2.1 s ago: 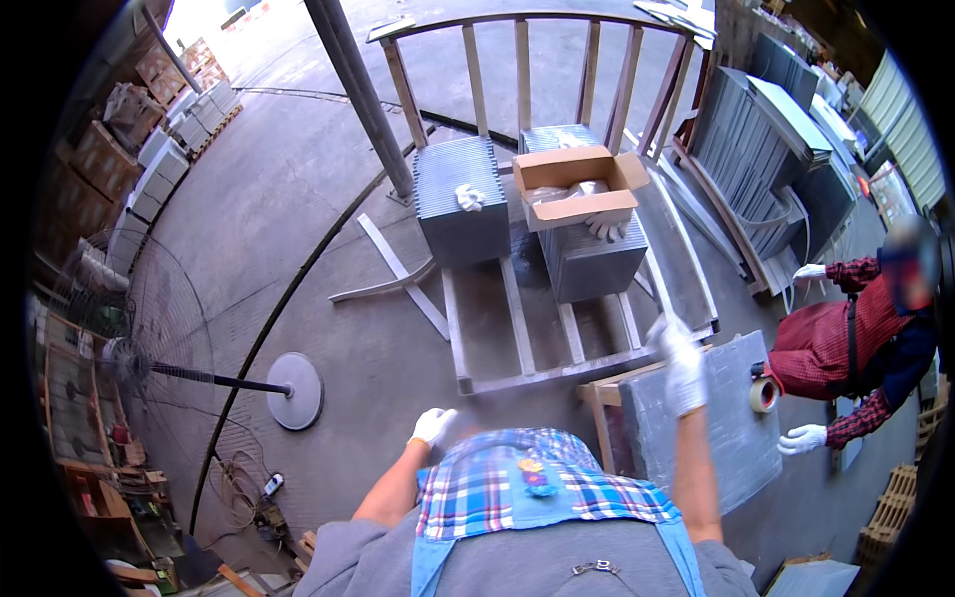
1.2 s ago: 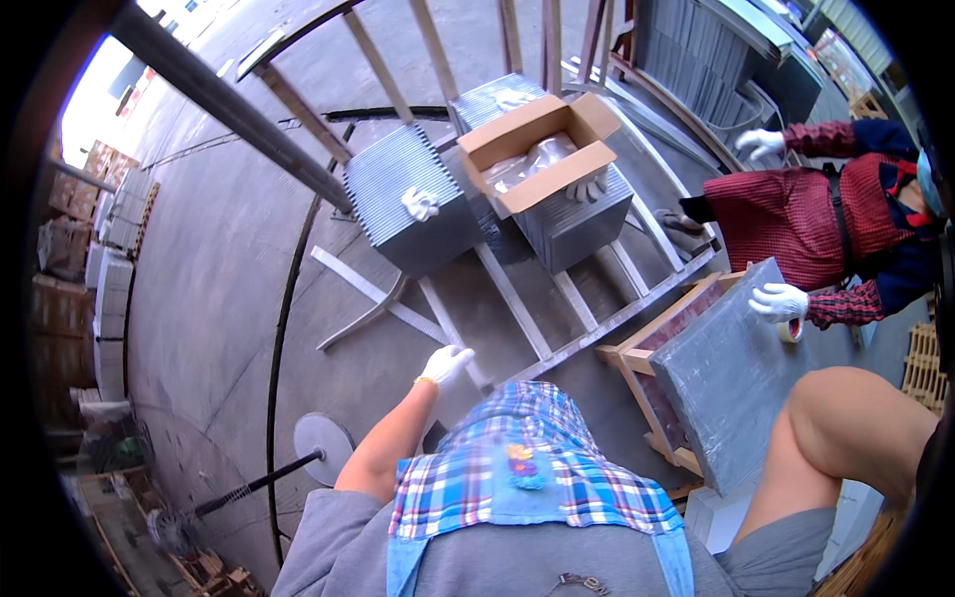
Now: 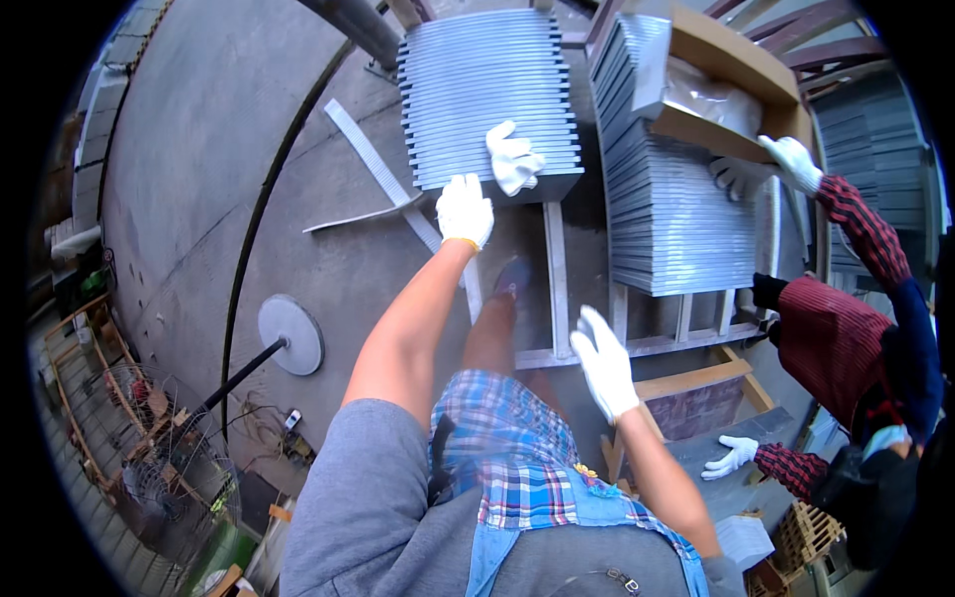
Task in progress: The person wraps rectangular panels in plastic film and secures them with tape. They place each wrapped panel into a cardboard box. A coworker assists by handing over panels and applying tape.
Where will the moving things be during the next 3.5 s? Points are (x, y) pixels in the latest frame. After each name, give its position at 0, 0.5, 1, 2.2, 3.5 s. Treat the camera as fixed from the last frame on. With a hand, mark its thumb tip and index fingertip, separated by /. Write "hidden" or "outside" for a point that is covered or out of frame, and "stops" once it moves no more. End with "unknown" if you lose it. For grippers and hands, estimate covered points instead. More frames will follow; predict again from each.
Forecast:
gray square panel: (500, 187) (494, 180) (515, 209) (566, 327) (653, 506)
loose white work glove: (512, 158) (507, 145) (485, 99) stops
left hand: (488, 201)/(473, 180) (482, 205)/(473, 176) (483, 234)/(481, 225) (546, 367)/(541, 349) (672, 491)/(664, 480)
right hand: (575, 336)/(586, 309) (510, 176)/(502, 147) (537, 216)/(550, 185) (606, 356)/(585, 336) (636, 540)/(621, 530)

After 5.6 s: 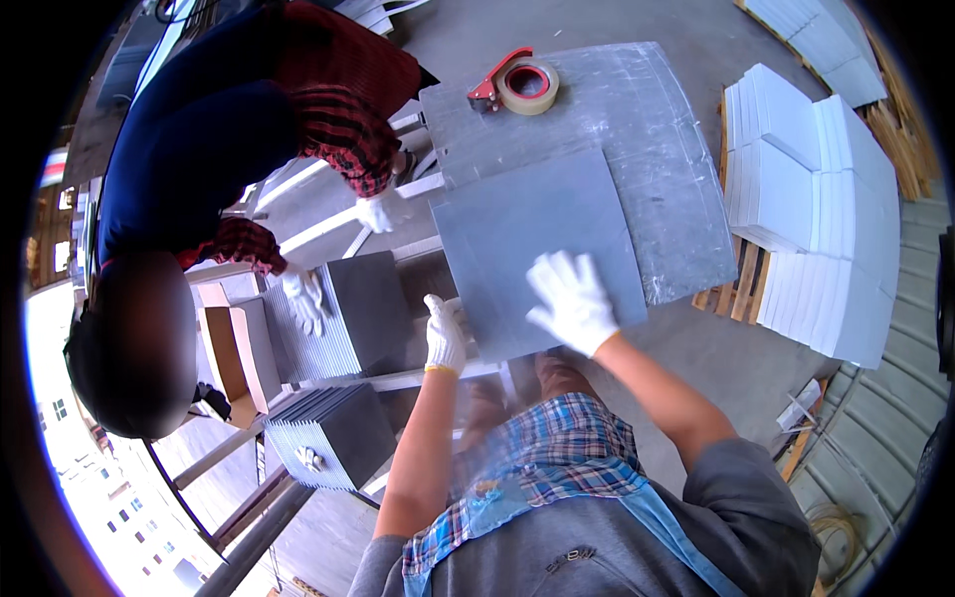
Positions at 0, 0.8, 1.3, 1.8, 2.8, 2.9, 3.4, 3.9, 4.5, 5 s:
clear plastic film sheet: hidden hidden hidden hidden hidden hidden hidden (254, 345) (257, 350) (223, 389)
left hand: (426, 294)/(467, 298) (447, 335)/(497, 335) (452, 329)/(491, 336) (403, 397)/(430, 399) (271, 394)/(265, 397) (256, 381)/(243, 385) (269, 367)/(272, 369) (265, 358)/(269, 355) (269, 366)/(271, 366) (242, 402)/(239, 402)
right hand: (532, 309)/(535, 267) (489, 349)/(477, 312) (591, 296)/(611, 263) (544, 287)/(555, 246) (461, 428)/(472, 409) (476, 431)/(489, 412) (461, 430)/(474, 414) (455, 422)/(467, 408) (441, 420)/(455, 405) (318, 409)/(324, 391)

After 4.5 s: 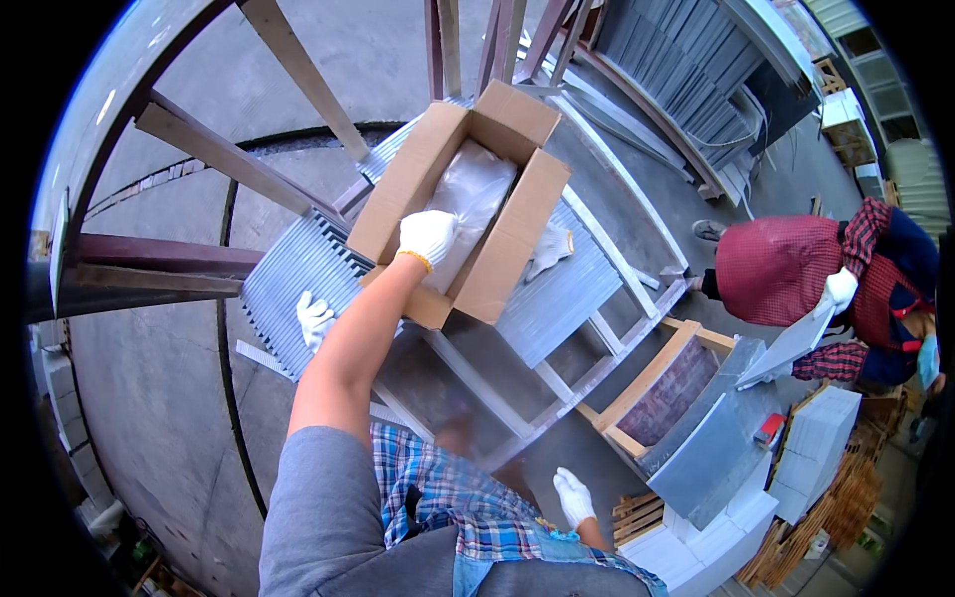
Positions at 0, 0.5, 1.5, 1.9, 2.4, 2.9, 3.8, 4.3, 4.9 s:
clear plastic film sheet: (467, 201) (470, 210) (494, 245) (535, 262) (574, 334) (615, 425) (705, 507) (721, 522) (716, 485)
left hand: (454, 230)/(446, 228) (464, 258)/(466, 256) (507, 253)/(478, 217) (490, 234)/(485, 240) (438, 237)/(433, 237) (573, 328)/(557, 309) (730, 471)/(725, 472) (737, 492)/(735, 488) (715, 429)/(719, 429)
right hand: (555, 479)/(558, 472) (549, 403)/(550, 383) (554, 261)/(547, 260) (587, 268)/(580, 266) (647, 350)/(643, 338) (650, 389)/(650, 380) (711, 494)/(708, 475) (752, 492)/(746, 479) (737, 476)/(735, 474)

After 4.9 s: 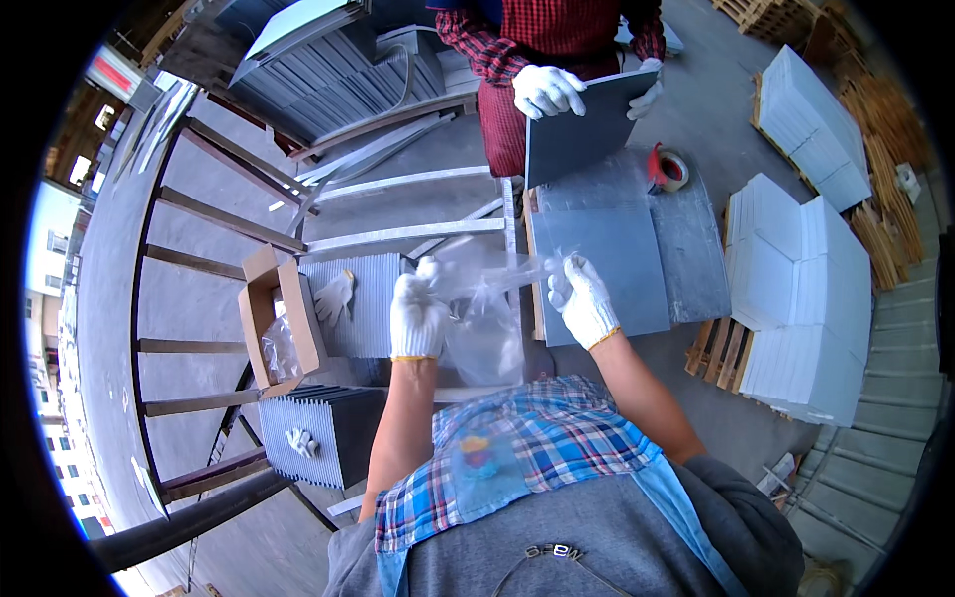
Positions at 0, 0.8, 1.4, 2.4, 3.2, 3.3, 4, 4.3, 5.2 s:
clear plastic film sheet: (500, 298) (582, 303) (592, 301) (594, 275) (601, 281) (601, 281) hidden hidden hidden
clear plastic film sheet: hidden (463, 301) (490, 293) (495, 248) (505, 260) (502, 261) (447, 282) (451, 285) (501, 337)
left hand: (421, 275)/(421, 272) (501, 324)/(486, 281) (546, 274)/(539, 276) (550, 239)/(541, 209) (581, 298)/(584, 256) (578, 296)/(583, 259) (512, 245)/(505, 242) (518, 262)/(524, 262) (501, 274)/(507, 284)
right hand: (571, 259)/(568, 259) (639, 280)/(635, 283) (656, 282)/(656, 284) (630, 265)/(632, 273) (637, 259)/(654, 243) (599, 267)/(611, 248) (615, 283)/(627, 267) (621, 293)/(629, 282) (690, 367)/(701, 365)

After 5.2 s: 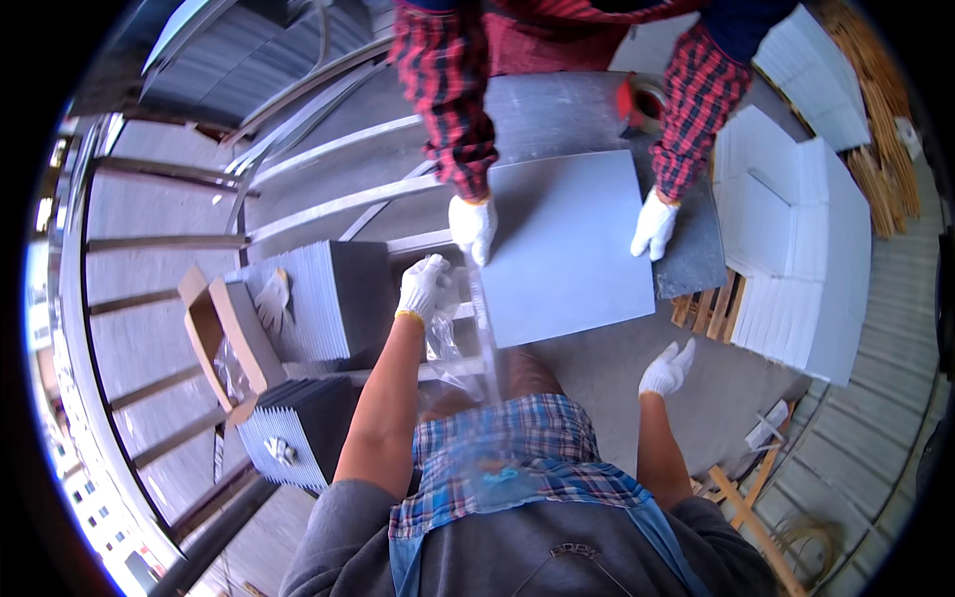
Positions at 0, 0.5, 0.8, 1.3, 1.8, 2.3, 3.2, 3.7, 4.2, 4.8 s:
gray square panel: hidden hidden hidden (320, 441) (320, 442) (328, 444) (347, 435) (408, 409) (504, 344) (555, 248)
clear plastic film sheet: (448, 331) (431, 372) (414, 437) (442, 440) (438, 435) (435, 438) (451, 418) (506, 399) (574, 373) (610, 279)
left hand: (438, 255)/(448, 265) (392, 327)/(408, 327) (339, 376)/(355, 370) (327, 431)/(318, 438) (328, 434)/(320, 437) (333, 435)/(325, 437) (346, 464)/(346, 461) (345, 483)/(341, 471) (435, 332)/(429, 324) (490, 230)/(482, 236)
right hand: (676, 344)/(690, 340) (454, 397)/(454, 335) (406, 413)/(397, 386) (437, 423)/(440, 416) (429, 417)/(430, 412) (423, 415)/(423, 412) (462, 394)/(457, 390) (455, 390)/(448, 386) (604, 352)/(594, 344) (638, 237)/(637, 237)

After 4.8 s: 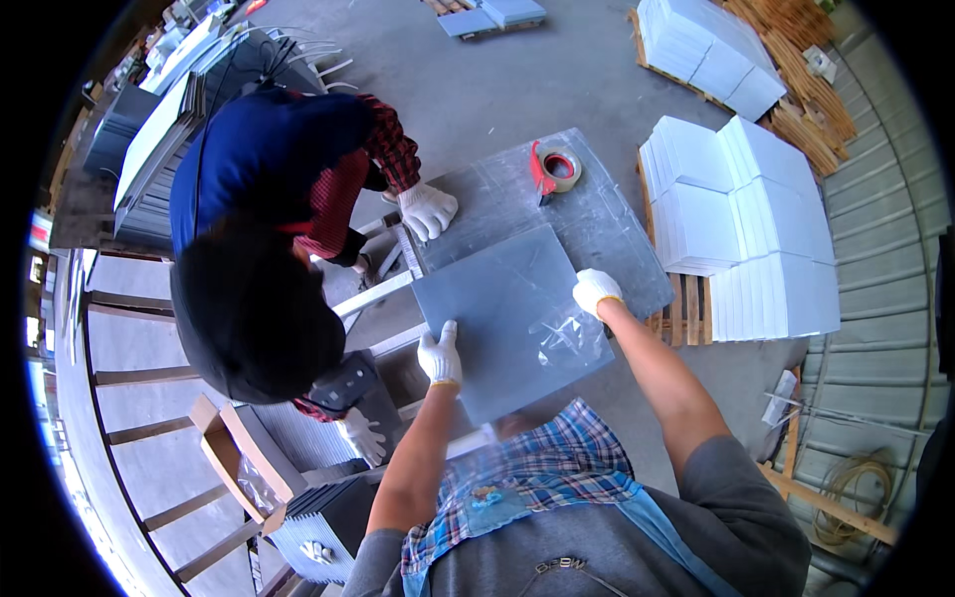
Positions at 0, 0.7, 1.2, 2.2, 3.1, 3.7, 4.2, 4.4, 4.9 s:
clear plastic film sheet: (567, 331) (593, 304) (626, 323) (572, 404) (578, 432) (543, 434) (502, 442) (497, 439) (515, 405)
left hand: (450, 322)/(446, 328) (452, 321)/(439, 335) (453, 323)/(427, 337) (591, 376)/(598, 334) (530, 395)/(519, 350) (504, 447)/(495, 415) (484, 437)/(490, 432) (471, 424)/(471, 424) (463, 404)/(462, 402)
right hand: (580, 287)/(580, 287) (622, 287)/(613, 284) (652, 323)/(648, 320) (591, 393)/(584, 387) (594, 414)/(586, 405) (556, 416)/(546, 403) (532, 412)/(524, 387) (531, 408)/(534, 382) (559, 377)/(561, 362)

